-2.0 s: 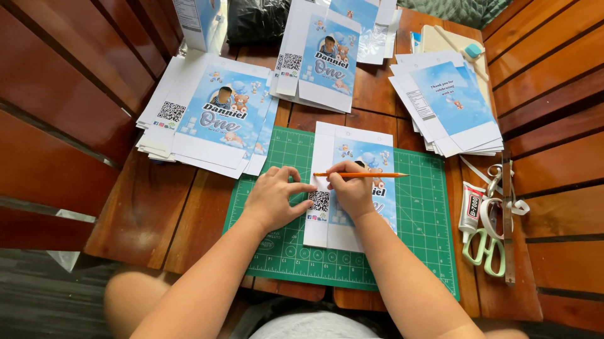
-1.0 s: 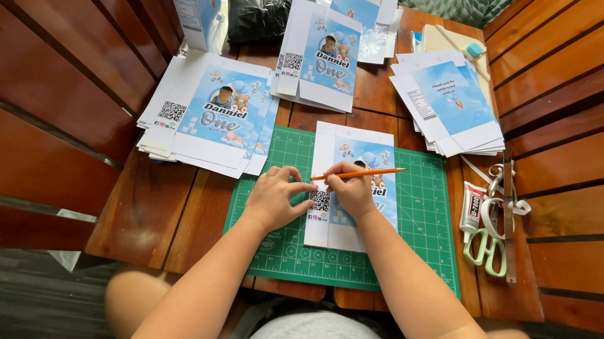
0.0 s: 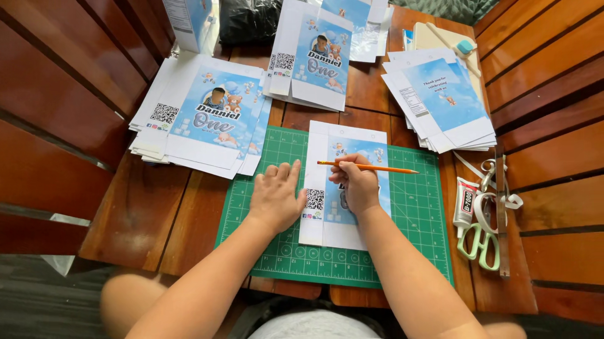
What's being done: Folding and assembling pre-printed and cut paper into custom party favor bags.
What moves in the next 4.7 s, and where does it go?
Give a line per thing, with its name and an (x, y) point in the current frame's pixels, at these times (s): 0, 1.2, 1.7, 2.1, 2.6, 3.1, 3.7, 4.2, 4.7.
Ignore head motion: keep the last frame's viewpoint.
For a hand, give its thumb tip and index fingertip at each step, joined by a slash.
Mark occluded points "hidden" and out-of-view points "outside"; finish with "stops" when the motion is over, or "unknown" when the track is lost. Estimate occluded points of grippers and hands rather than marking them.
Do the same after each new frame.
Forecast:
left hand: (304, 191)/(300, 165) (311, 171)/(302, 169) (309, 177)/(304, 167) (306, 168)/(304, 165) (307, 173)/(305, 170) (308, 172)/(305, 176) stops

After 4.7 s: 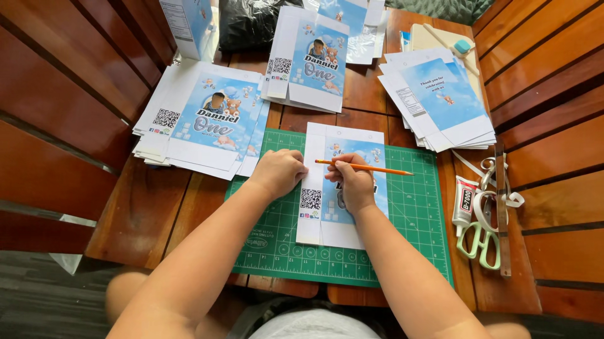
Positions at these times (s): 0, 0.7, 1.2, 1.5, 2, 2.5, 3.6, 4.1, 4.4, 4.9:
orange pencil: (364, 168) (369, 161) (533, 189) (532, 214) (510, 207) stops
left hand: (304, 175)/(303, 177) (300, 186)/(309, 175) (307, 185)/(304, 183) (306, 183)/(302, 181) (307, 184)/(301, 182) (304, 182)/(303, 180) (309, 198)/(305, 166) stops
right hand: (339, 162)/(333, 160) (346, 150)/(343, 145) (514, 199)/(511, 223) (517, 225)/(520, 247) (516, 227)/(524, 240) (360, 192)/(361, 190) (322, 187)/(310, 180) (322, 189)/(310, 178) (321, 189)/(311, 184) (341, 181)/(351, 188)

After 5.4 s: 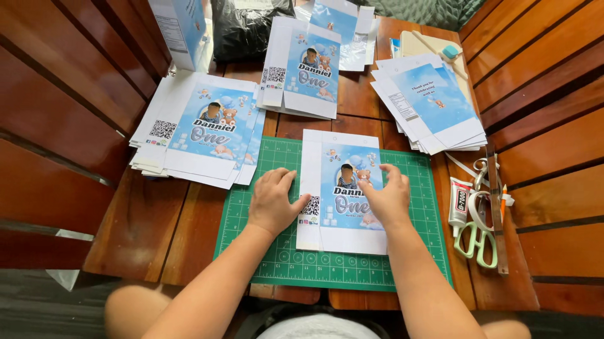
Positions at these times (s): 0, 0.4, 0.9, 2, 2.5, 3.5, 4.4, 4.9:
blue and white printed paper favor bag: (342, 189) (346, 190) (375, 185) (353, 206) (354, 209) (352, 213) (353, 213) (350, 209)
left hand: (307, 196)/(294, 176) (298, 192)/(294, 172) (316, 206)/(318, 190) (298, 205)/(304, 201) (299, 208)/(302, 208) (300, 210)/(305, 204) (302, 209)/(305, 205) (300, 196)/(304, 202)
right hand: (361, 186)/(381, 169) (384, 187)/(384, 175) (424, 193)/(424, 182) (397, 198)/(395, 187) (398, 198)/(395, 186) (393, 199)/(392, 189) (394, 201)/(391, 190) (387, 201)/(386, 190)

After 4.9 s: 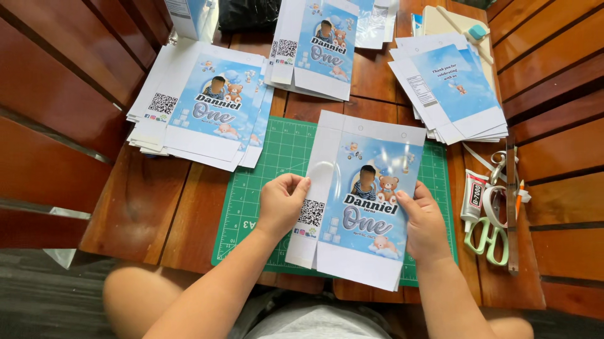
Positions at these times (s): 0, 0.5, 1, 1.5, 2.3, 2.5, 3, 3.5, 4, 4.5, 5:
blue and white printed paper favor bag: (359, 197) (354, 197) (353, 194) (355, 191) (353, 184) (354, 185) (353, 184) (353, 186) stops
left hand: (307, 181)/(310, 187) (299, 165)/(313, 185) (302, 178)/(307, 186) (301, 170)/(307, 181) (309, 174)/(309, 176) (307, 174)/(307, 176) (306, 173)/(305, 176) (305, 175)/(304, 178) (307, 178)/(307, 181) stops
right hand: (398, 190)/(397, 179) (393, 189)/(393, 180) (388, 190)/(390, 181) (393, 187)/(394, 178) (388, 180)/(391, 170) (388, 181)/(390, 171) (389, 180)/(390, 169) (389, 181)/(390, 170) (389, 180)/(391, 169) stops

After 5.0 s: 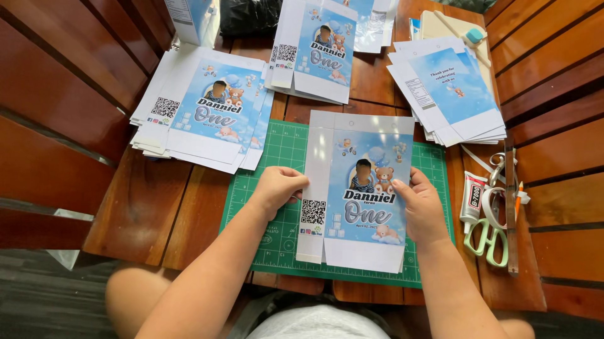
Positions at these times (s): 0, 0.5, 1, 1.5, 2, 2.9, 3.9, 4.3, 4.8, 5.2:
left hand: (310, 182)/(307, 184) (310, 183)/(309, 185) (313, 182)/(309, 185) (309, 185)/(308, 186) (310, 183)/(308, 185) (309, 184)/(309, 184) (315, 175)/(314, 180) (301, 165)/(305, 182) (306, 169)/(308, 178) (299, 158)/(299, 177)

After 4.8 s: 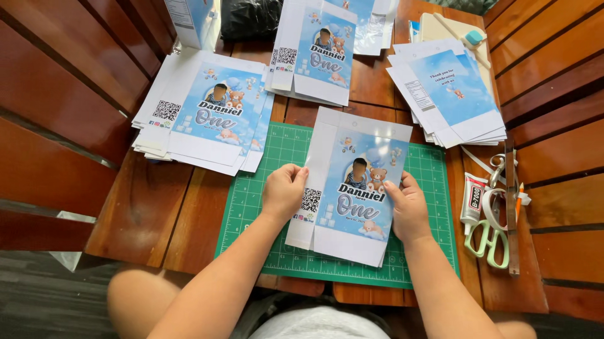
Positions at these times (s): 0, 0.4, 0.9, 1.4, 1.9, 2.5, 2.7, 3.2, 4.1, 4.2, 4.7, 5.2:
left hand: (305, 171)/(307, 180) (298, 160)/(299, 179) (308, 172)/(307, 176) (294, 154)/(300, 178) (304, 162)/(298, 183) (307, 172)/(301, 178) (296, 161)/(297, 179) (293, 162)/(296, 167) (302, 166)/(302, 170) (304, 166)/(302, 169) (280, 156)/(288, 176) (345, 189)/(346, 162)
right hand: (385, 180)/(387, 170) (384, 183)/(386, 172) (383, 183)/(384, 172) (381, 183)/(383, 172) (379, 183)/(381, 172) (381, 182)/(383, 172) (381, 182)/(383, 171) (383, 181)/(386, 170) (383, 181)/(385, 170) (384, 181)/(385, 171) (384, 181)/(389, 166) (348, 191)/(350, 168)

